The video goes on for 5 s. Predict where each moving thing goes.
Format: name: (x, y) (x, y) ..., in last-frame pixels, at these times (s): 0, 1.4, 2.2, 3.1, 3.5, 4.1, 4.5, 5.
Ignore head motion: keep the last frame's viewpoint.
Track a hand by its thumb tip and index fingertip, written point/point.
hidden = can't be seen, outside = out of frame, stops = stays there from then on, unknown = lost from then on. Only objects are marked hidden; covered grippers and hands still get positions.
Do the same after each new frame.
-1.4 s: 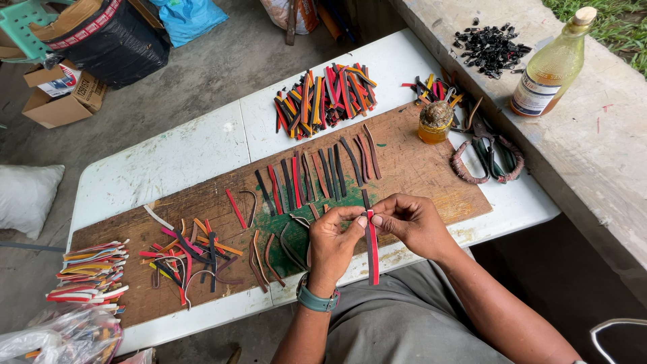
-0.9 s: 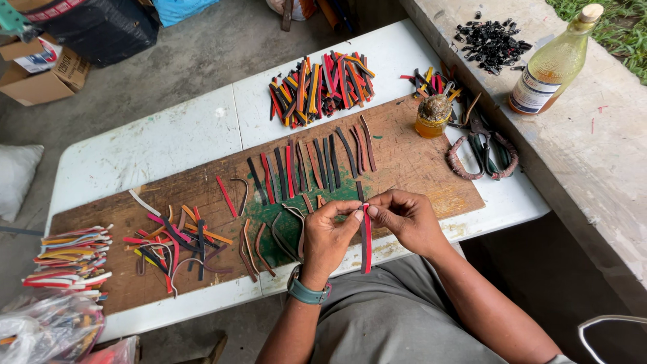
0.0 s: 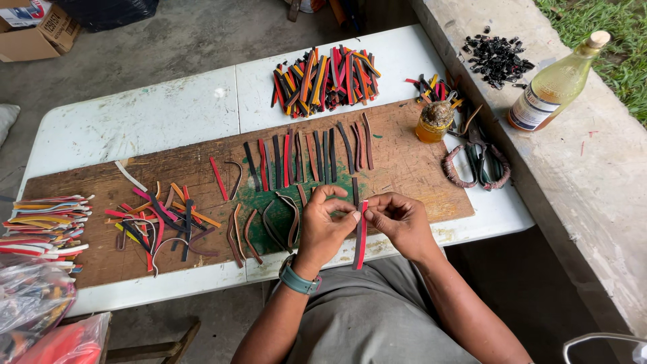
red and black layered strip: (361, 236) (398, 209) (399, 182) (401, 176) (403, 173) (407, 190) (406, 186) (404, 181)
left hand: (358, 214)/(346, 195) (386, 191)/(379, 188) (409, 257)/(406, 232) (405, 269)/(407, 234) (406, 267)/(406, 240) (392, 187)/(399, 181) (387, 180)/(393, 169) (390, 182)/(393, 168)
right hand: (369, 214)/(368, 207) (400, 197)/(406, 185) (405, 194)/(402, 169) (398, 189)/(394, 168) (403, 193)/(400, 170) (402, 212)/(406, 191) (395, 190)/(394, 172) (406, 212)/(408, 191)

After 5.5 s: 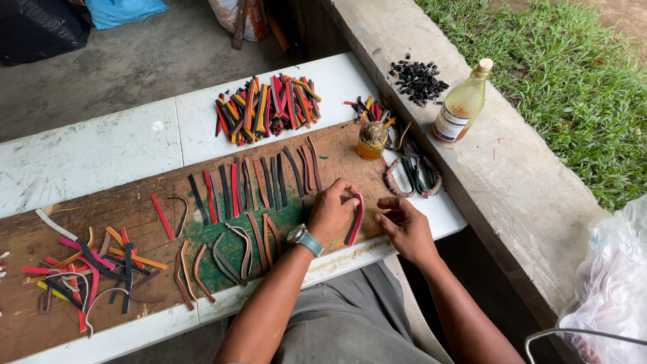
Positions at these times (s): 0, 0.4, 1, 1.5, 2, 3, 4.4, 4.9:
red and black layered strip: (357, 218) (354, 219) (350, 243) (346, 228) (345, 235) (251, 124) (229, 129) (229, 129)
left hand: (358, 199)/(353, 191) (348, 208)/(351, 197) (340, 218)/(332, 208) (343, 228)/(330, 195) (344, 237)/(328, 209) (248, 123)/(237, 113) (225, 276)/(235, 263) (235, 268)/(231, 261)
right hand: (378, 216)/(381, 204) (361, 210)/(368, 189) (352, 220)/(355, 199) (354, 210)/(361, 197) (379, 189)/(376, 177) (362, 208)/(357, 199) (307, 220)/(306, 218) (259, 298)/(255, 287)

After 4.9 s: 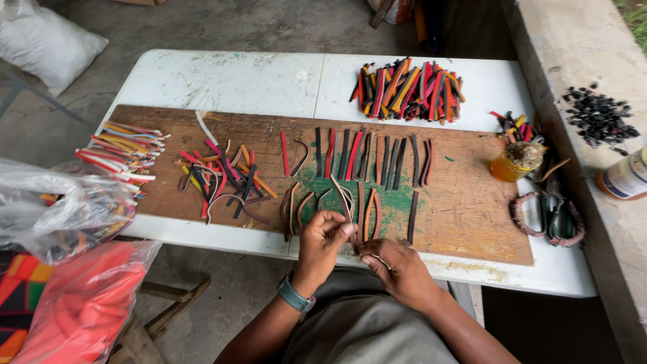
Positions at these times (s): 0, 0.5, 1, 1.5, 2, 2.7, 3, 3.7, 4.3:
brown leather strip: (344, 204) (281, 190) (306, 209) (356, 226) (366, 239) (379, 230) (391, 239) (424, 240) (481, 187)
left hand: (349, 226)/(345, 218) (289, 213)/(283, 199) (308, 228)/(312, 207) (351, 241)/(359, 213) (368, 248)/(378, 227) (379, 240)/(361, 189) (388, 249)/(377, 197) (377, 252)/(376, 238) (324, 216)/(321, 203)
right hand: (364, 263)/(364, 251) (435, 219)/(435, 212) (465, 219)/(462, 212) (461, 223)/(457, 221) (459, 217)/(454, 211) (462, 214)/(459, 204) (431, 220)/(421, 202) (438, 247)/(428, 240) (483, 206)/(470, 204)

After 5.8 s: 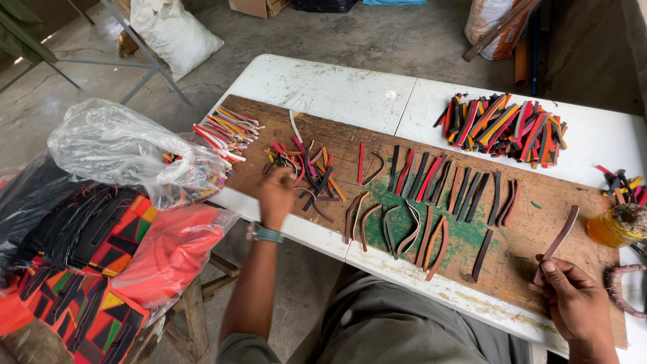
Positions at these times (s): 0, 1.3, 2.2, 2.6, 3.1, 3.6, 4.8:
brown leather strip: (557, 241) (551, 239) (560, 247) (555, 246) (459, 250) stops
small glass jar of amber glue: (610, 229) (610, 229) (610, 229) (610, 229) (610, 229) (601, 268) (559, 278)
glue-crusted jar lid: (632, 217) (632, 217) (632, 217) (632, 217) (632, 217) outside (609, 308)
left hand: (292, 173)/(293, 168) (295, 167)/(293, 160) (300, 175)/(299, 164) (312, 179)/(308, 178) (354, 177)/(352, 171) (620, 312)/(602, 237) (446, 196)/(444, 181)
right hand: (552, 267)/(542, 267) (548, 265)/(537, 260) (554, 268)/(544, 262) (544, 266)/(538, 259) (499, 253)/(507, 249) (615, 263)/outside (589, 320)/outside

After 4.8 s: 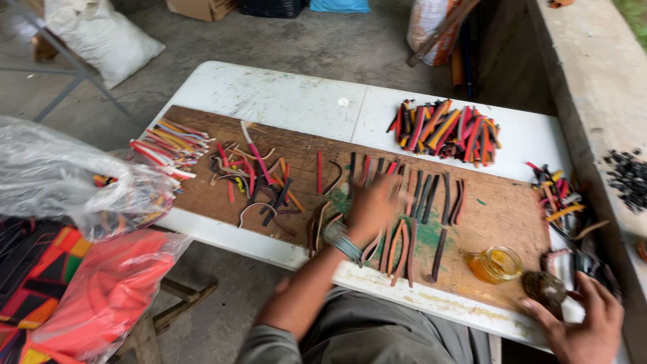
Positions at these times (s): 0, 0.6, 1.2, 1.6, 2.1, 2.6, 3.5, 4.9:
red-orange leather strip: hidden hidden (289, 132) (403, 213) (435, 233) (429, 211) (396, 239) hidden
left hand: (401, 197)/(399, 182) (296, 168)/(285, 166) (290, 125)/(282, 121) (402, 219)/(408, 200) (428, 242)/(439, 215) (426, 219)/(439, 189) (391, 248)/(400, 220) (394, 175)/(396, 171)
right hand: (529, 304)/(579, 288) (507, 289)/(529, 261) (502, 283)/(514, 258) (498, 294)/(512, 270) (524, 305)/(534, 267) (568, 312)/(589, 286) (556, 304)/(579, 279) (591, 299)/(606, 290)

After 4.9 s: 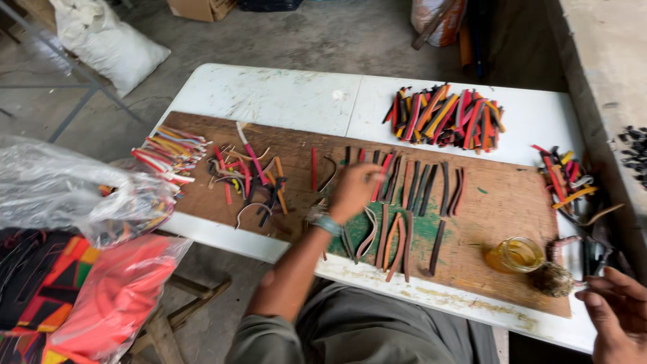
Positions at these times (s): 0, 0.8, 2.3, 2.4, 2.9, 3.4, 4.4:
pink leather strip: (256, 164) (256, 164) (488, 260) (497, 262) (493, 269) (494, 254) outside
left hand: (381, 175)/(383, 170) (248, 157)/(242, 159) (479, 269)/(478, 260) (488, 270)/(489, 260) (491, 270)/(490, 267) (465, 257)/(479, 250) (384, 270)/(387, 267)
right hand: (593, 292)/(609, 283) (543, 277)/(556, 266) (508, 242)/(537, 199) (518, 245)/(537, 203) (522, 243)/(554, 212) (496, 262)/(525, 220) (621, 331)/outside

